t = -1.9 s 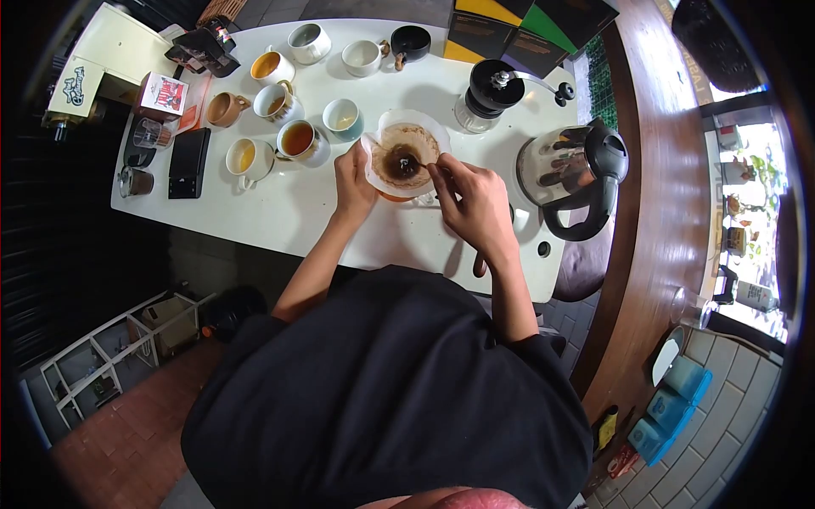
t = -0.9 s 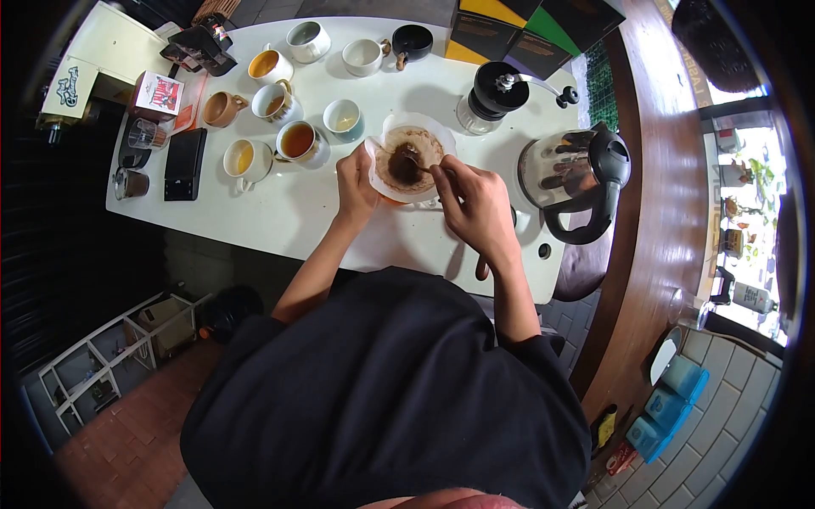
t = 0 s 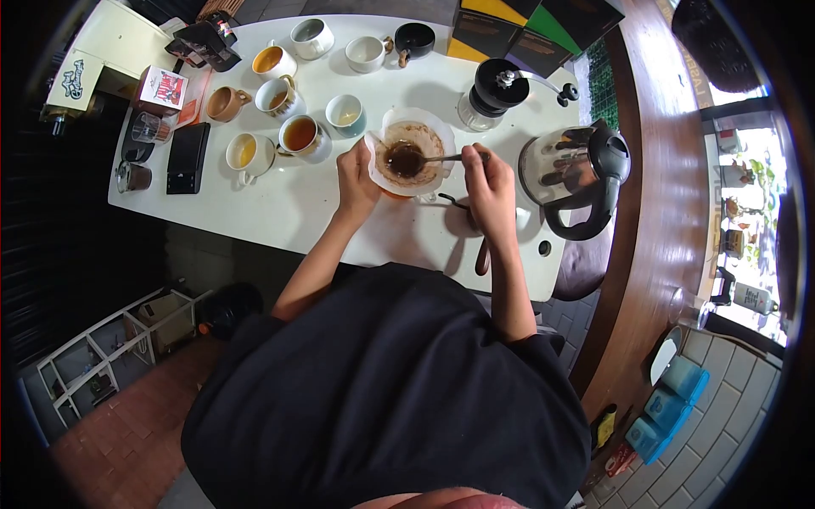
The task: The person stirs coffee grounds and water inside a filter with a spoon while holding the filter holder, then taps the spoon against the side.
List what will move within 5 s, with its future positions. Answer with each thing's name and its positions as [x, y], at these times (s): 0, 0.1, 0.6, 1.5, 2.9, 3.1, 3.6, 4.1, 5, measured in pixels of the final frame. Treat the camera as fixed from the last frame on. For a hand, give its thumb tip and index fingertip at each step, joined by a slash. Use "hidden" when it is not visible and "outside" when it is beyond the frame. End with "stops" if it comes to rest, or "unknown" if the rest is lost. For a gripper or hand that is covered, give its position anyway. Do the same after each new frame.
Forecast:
metal spoon: [443, 158] [445, 156] [453, 156] [455, 156] [438, 163] [443, 159] [429, 167] stops
right hand: [467, 149]/[463, 162] [477, 147]/[471, 165] [467, 163]/[475, 177] [491, 150]/[489, 177] [445, 164]/[454, 176] [453, 161]/[463, 175] [436, 171]/[443, 179] [446, 164]/[453, 177] [439, 172]/[449, 179]

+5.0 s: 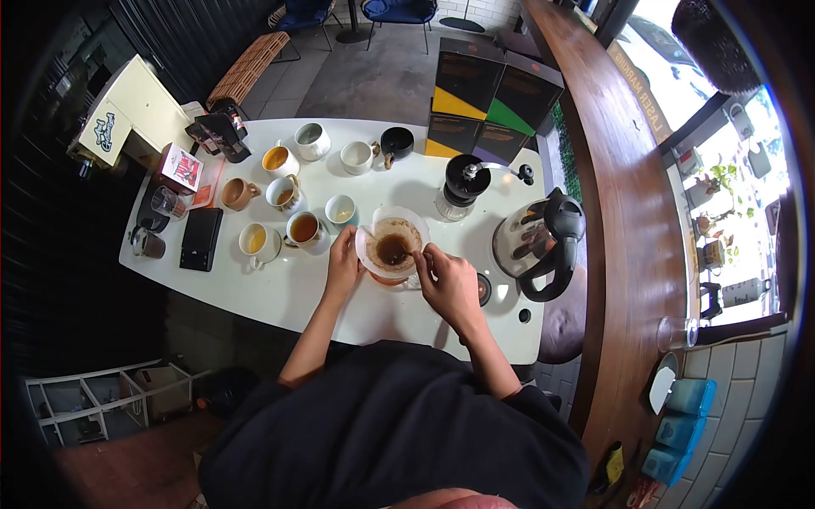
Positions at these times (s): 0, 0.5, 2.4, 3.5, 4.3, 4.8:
left hand: [358, 234]/[364, 235] [186, 482]/[159, 442] [350, 234]/[362, 234] [361, 247]/[367, 246] stops

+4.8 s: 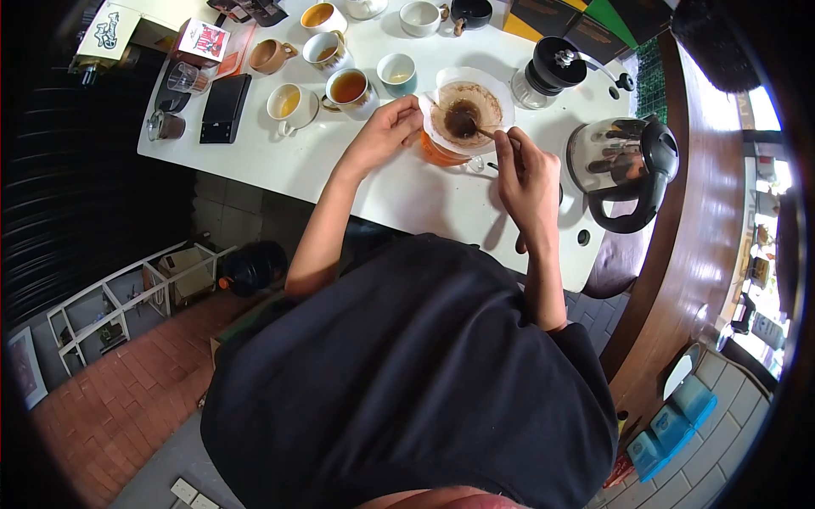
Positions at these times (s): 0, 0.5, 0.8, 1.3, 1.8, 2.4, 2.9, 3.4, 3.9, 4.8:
metal spoon: [486, 134] [490, 131] [492, 127] [488, 129] [489, 128] [492, 125] [494, 126] [496, 124] [497, 126] [505, 126]
right hand: [499, 136]/[507, 152] [504, 129]/[510, 150] [508, 129]/[509, 148] [503, 129]/[505, 146] [503, 128]/[505, 144] [505, 128]/[508, 143] [508, 129]/[509, 144] [509, 127]/[511, 142] [521, 121]/[517, 143] [525, 132]/[528, 152]

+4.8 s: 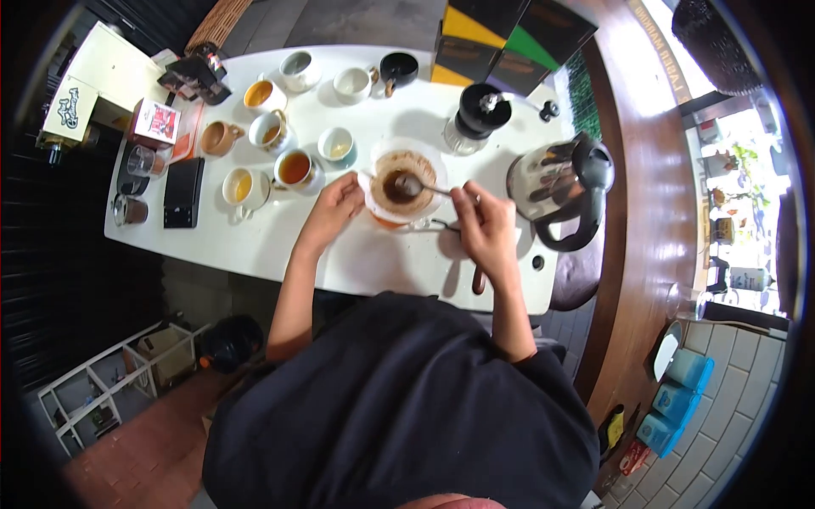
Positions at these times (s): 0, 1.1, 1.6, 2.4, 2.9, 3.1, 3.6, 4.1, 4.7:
metal spoon: [437, 190] [452, 199] [443, 204] [434, 199] [425, 192] [426, 190] [429, 181] [423, 180] [418, 180]
right hand: [455, 192]/[462, 209] [468, 203]/[473, 218] [461, 207]/[465, 221] [442, 208]/[449, 213] [432, 200]/[439, 203] [434, 197]/[441, 202] [438, 187]/[445, 193] [430, 188]/[437, 193] [426, 185]/[434, 189]

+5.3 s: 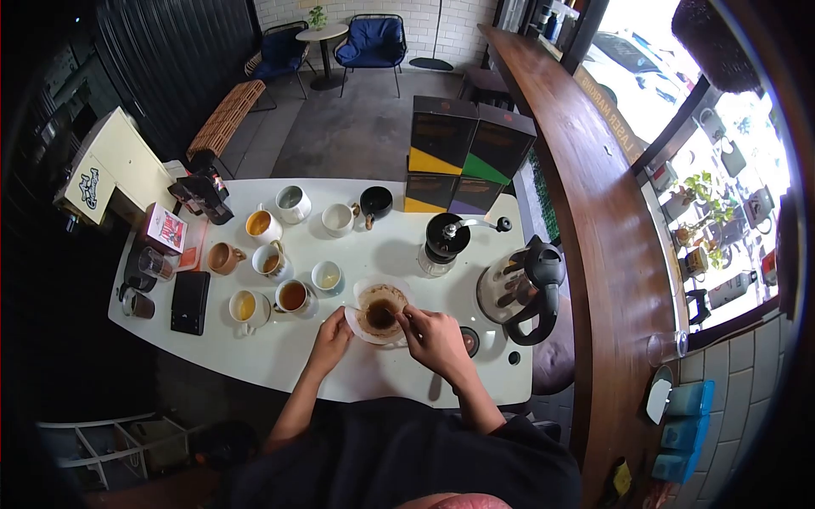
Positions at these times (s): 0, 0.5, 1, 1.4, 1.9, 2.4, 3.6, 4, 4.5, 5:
metal spoon: [395, 314] [394, 318] [395, 323] [390, 323] [390, 326] [389, 327] [387, 334] [391, 336] [383, 340] [381, 335]
right hand: [399, 318]/[408, 323] [398, 323]/[406, 326] [403, 327]/[411, 331] [398, 330]/[407, 335] [395, 338]/[402, 340] [391, 335]/[396, 337] [389, 345]/[397, 345] [396, 347]/[404, 345] [389, 350]/[395, 350] [382, 343]/[388, 346]

